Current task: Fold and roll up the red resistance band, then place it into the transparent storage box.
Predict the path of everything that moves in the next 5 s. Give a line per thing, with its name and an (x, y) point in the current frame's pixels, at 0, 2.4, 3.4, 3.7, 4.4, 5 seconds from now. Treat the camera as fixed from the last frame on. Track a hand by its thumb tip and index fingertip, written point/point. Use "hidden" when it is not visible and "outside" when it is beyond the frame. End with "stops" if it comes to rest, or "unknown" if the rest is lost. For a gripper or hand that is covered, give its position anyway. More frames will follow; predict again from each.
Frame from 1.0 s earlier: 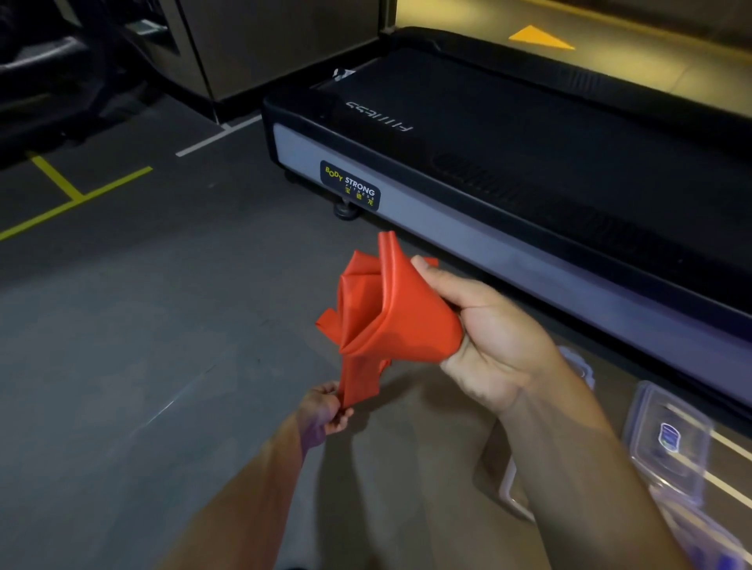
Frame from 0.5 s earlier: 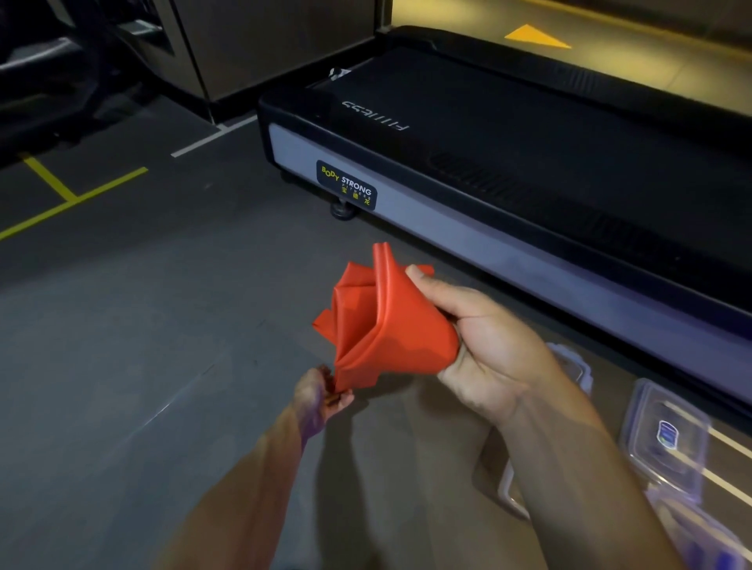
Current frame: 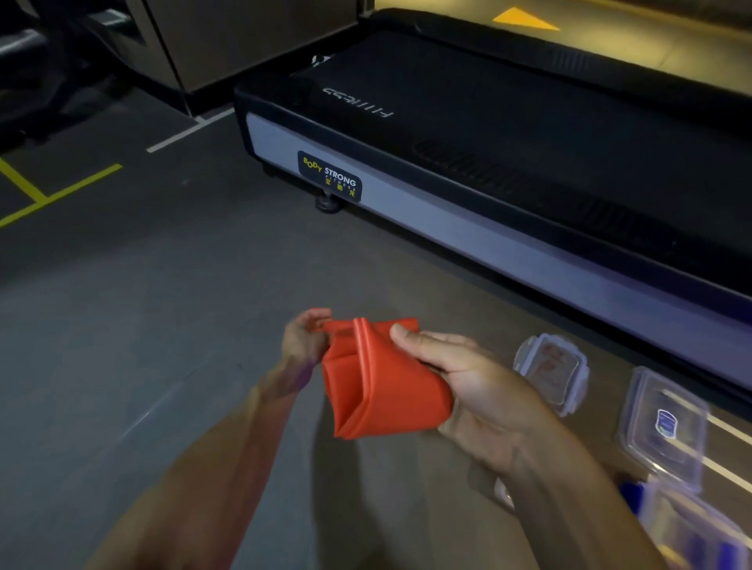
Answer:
red resistance band: (385, 382) (413, 322) (416, 339) (423, 356) (436, 365) (430, 379)
left hand: (333, 332)/(334, 318) (366, 347)/(375, 342) (398, 352)/(397, 363) (404, 362)/(413, 358) (421, 383)/(430, 373) (416, 402)/(422, 391)
right hand: (392, 336)/(362, 344) (409, 319)/(418, 333) (436, 339)/(429, 339) (448, 353)/(446, 359) (479, 385)/(474, 390) (470, 402)/(467, 397)

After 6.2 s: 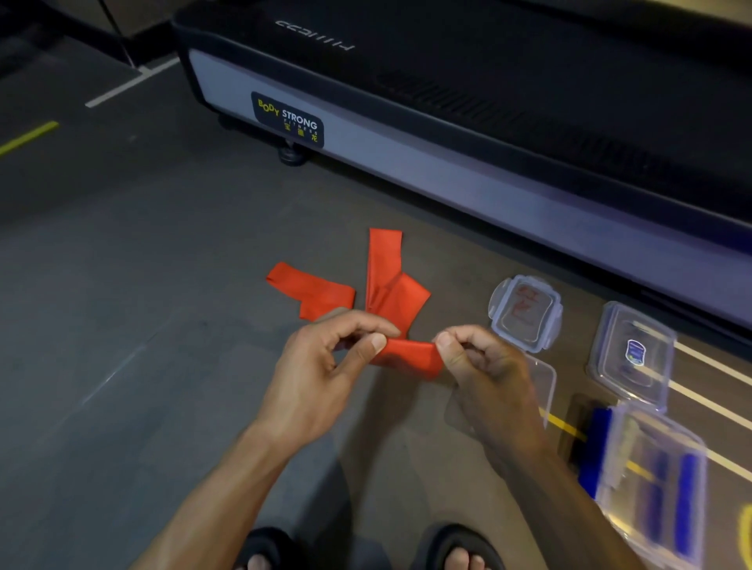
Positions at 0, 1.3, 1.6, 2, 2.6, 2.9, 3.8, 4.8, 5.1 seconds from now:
red resistance band: (397, 315) (398, 319) (404, 311) (460, 335) hidden hidden hidden hidden hidden
left hand: (381, 337)/(396, 334) (395, 344)/(400, 346) (397, 320)/(407, 316) (424, 202)/(437, 147) unknown
right hand: (438, 330)/(434, 344) (436, 337)/(458, 378) (419, 339)/(418, 327) (510, 213)/(538, 216) unknown

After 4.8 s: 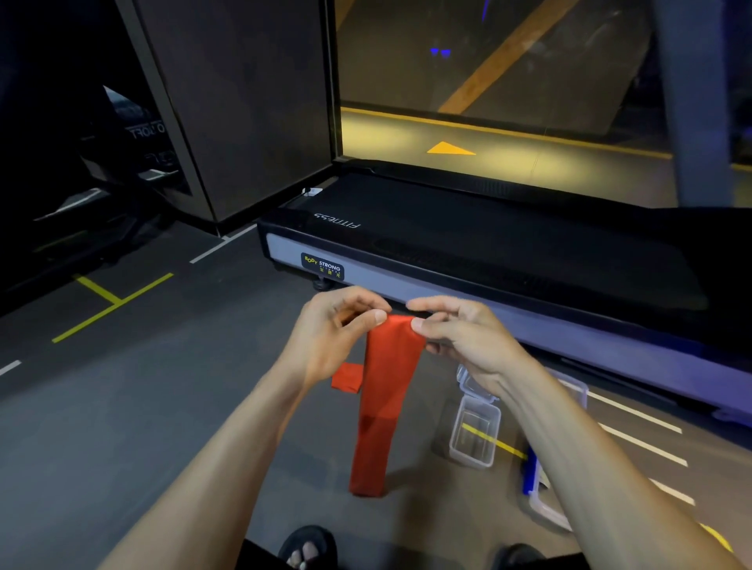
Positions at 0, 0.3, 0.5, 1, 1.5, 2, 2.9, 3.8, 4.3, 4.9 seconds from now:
red resistance band: (384, 394) (389, 387) (391, 386) (395, 385) (396, 389) (396, 384) (402, 385) (403, 385) (406, 379) (403, 368)
left hand: (380, 315)/(385, 314) (389, 319)/(389, 310) (387, 319)/(388, 309) (390, 316)/(393, 315) (388, 316)/(394, 314) (391, 322)/(398, 306) (399, 325)/(408, 319) (396, 317)/(403, 321) (397, 316)/(406, 315) (399, 308)/(408, 297)
right hand: (410, 327)/(405, 312) (415, 319)/(412, 314) (417, 315)/(412, 314) (422, 303)/(421, 323) (415, 316)/(415, 329) (414, 310)/(422, 333) (413, 313)/(414, 324) (408, 317)/(411, 322) (413, 312)/(411, 328) (404, 302)/(401, 302)

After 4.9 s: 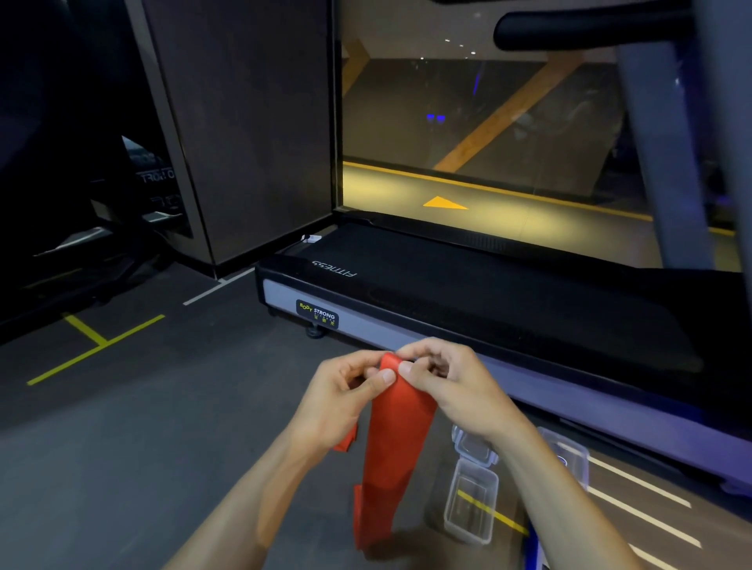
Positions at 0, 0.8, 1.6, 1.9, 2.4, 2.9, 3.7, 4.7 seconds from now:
red resistance band: (396, 437) (393, 437) (395, 439) (392, 441) (395, 436) (389, 432) (394, 404) (398, 407)
left hand: (393, 371)/(402, 360) (392, 372)/(398, 363) (391, 372)/(400, 363) (389, 374)/(399, 365) (387, 369)/(400, 355) (385, 359)/(398, 354) (389, 345)/(396, 341) (391, 350)/(398, 343)
right hand: (399, 365)/(396, 365) (399, 370)/(399, 370) (405, 360)/(413, 388) (398, 365)/(403, 383) (408, 357)/(403, 367) (398, 359)/(395, 358) (401, 348)/(396, 340) (406, 347)/(403, 342)

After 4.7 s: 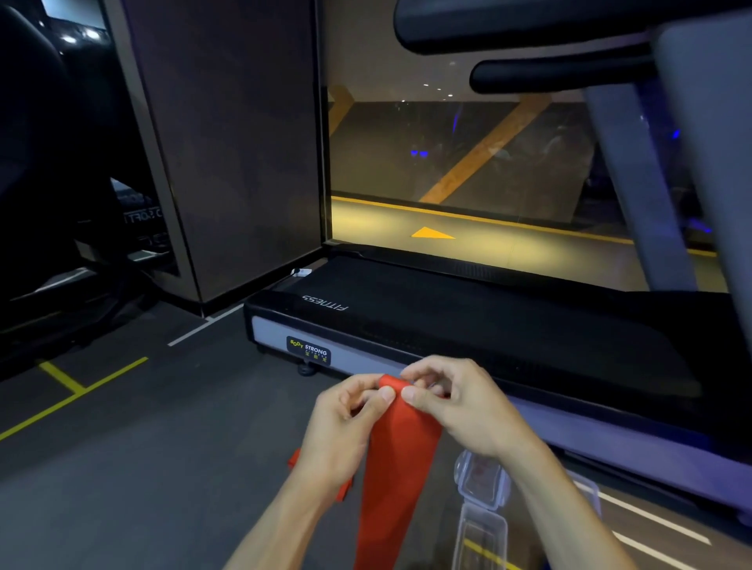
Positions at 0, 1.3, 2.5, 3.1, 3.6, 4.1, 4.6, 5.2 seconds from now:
red resistance band: (398, 458) (407, 490) (414, 495) (421, 492) (412, 491) (409, 511) (415, 489) (408, 516)
left hand: (388, 394)/(395, 386) (401, 407)/(406, 383) (405, 415)/(421, 403) (408, 418)/(425, 410) (402, 410)/(414, 393) (405, 410)/(413, 406) (401, 414)/(414, 400) (405, 415)/(415, 423)
right hand: (404, 391)/(400, 385) (425, 391)/(418, 405) (422, 404)/(418, 412) (423, 398)/(425, 399) (422, 394)/(421, 398) (413, 413)/(414, 419) (416, 405)/(422, 399) (412, 414)/(416, 429)

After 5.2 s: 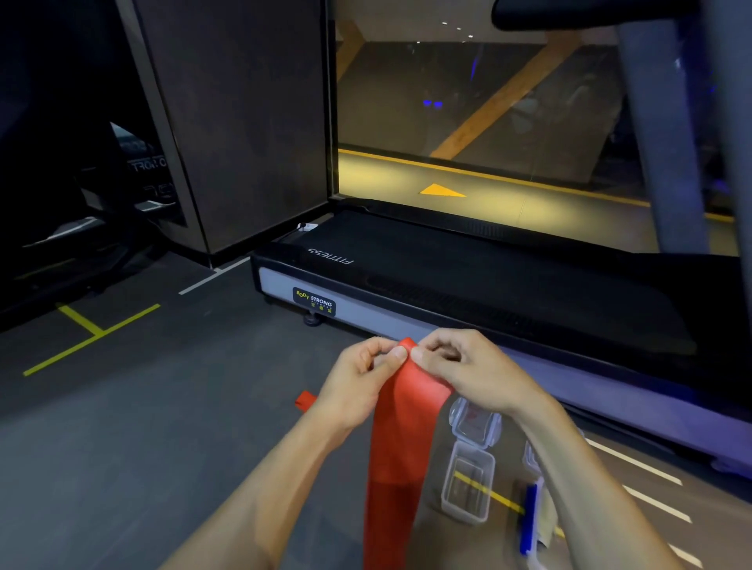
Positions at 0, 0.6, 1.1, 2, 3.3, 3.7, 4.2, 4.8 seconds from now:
red resistance band: (402, 435) (413, 416) (404, 427) (419, 407) (412, 413) (399, 434) (413, 424) (404, 429)
left hand: (403, 351)/(412, 359) (409, 355)/(415, 374) (406, 353)/(418, 347) (404, 355)/(417, 367) (407, 356)/(412, 372) (403, 356)/(417, 350) (409, 364)/(420, 368) (409, 354)/(414, 380)
right hand: (409, 347)/(413, 362) (419, 346)/(427, 341) (425, 340)/(418, 353) (425, 340)/(427, 335) (417, 350)/(423, 337) (418, 345)/(413, 359) (419, 353)/(421, 348) (421, 347)/(423, 350)

